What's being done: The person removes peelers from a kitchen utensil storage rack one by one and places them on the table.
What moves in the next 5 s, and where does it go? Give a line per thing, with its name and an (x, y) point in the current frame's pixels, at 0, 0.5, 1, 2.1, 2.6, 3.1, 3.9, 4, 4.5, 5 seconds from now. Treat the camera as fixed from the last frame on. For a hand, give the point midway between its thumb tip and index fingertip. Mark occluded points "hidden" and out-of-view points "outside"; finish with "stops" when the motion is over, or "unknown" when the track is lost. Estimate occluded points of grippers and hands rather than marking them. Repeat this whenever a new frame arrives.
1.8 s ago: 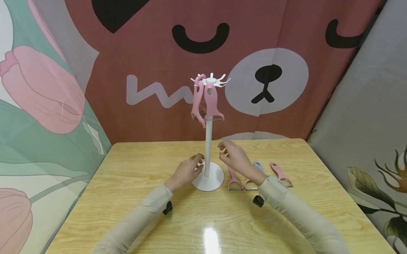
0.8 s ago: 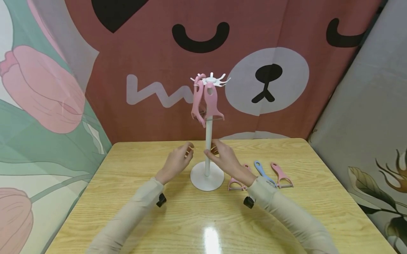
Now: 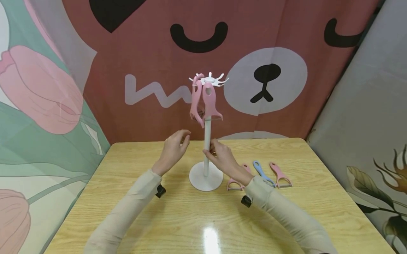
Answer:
left hand: (192, 135) (187, 127) (185, 118) (188, 106) (194, 106) (197, 105) (196, 105) (196, 105) (194, 104) (192, 105)

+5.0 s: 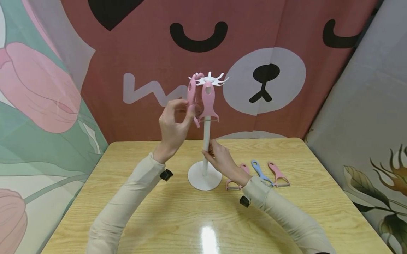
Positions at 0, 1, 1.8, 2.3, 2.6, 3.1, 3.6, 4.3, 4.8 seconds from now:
pink peeler: (191, 102) (188, 107) (182, 113) (180, 117) (179, 118) (177, 120) (175, 123) (176, 131) (177, 135)
left hand: (192, 105) (188, 109) (183, 115) (181, 119) (181, 121) (179, 122) (178, 126) (177, 134) (179, 138)

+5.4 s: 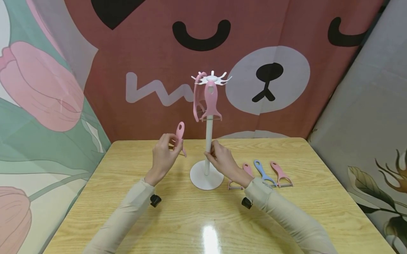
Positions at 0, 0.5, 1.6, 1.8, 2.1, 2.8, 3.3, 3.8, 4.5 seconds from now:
pink peeler: (179, 138) (178, 140) (179, 150) (178, 153) (178, 157) (178, 167) (180, 173) stops
left hand: (180, 140) (180, 142) (180, 150) (180, 152) (180, 156) (180, 165) (182, 170) stops

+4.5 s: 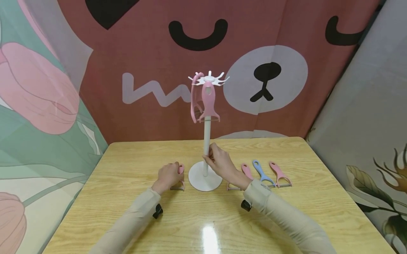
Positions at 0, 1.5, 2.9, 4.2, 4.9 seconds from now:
left hand: (181, 175) (179, 167) (185, 157) (184, 138) (182, 130)

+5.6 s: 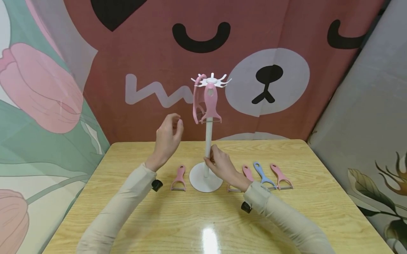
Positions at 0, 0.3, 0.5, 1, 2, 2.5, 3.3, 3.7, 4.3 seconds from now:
left hand: (182, 119) (182, 113) (184, 112) (189, 106) (196, 104) (196, 103) (197, 103) (197, 101) (193, 99)

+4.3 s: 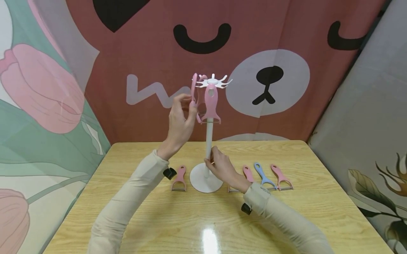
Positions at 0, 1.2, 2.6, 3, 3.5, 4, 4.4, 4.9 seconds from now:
pink peeler: (193, 99) (186, 102) (180, 110) (179, 115) (179, 117) (177, 120) (176, 122) (174, 124)
left hand: (194, 100) (188, 104) (181, 111) (179, 115) (180, 118) (178, 119) (177, 122) (175, 124)

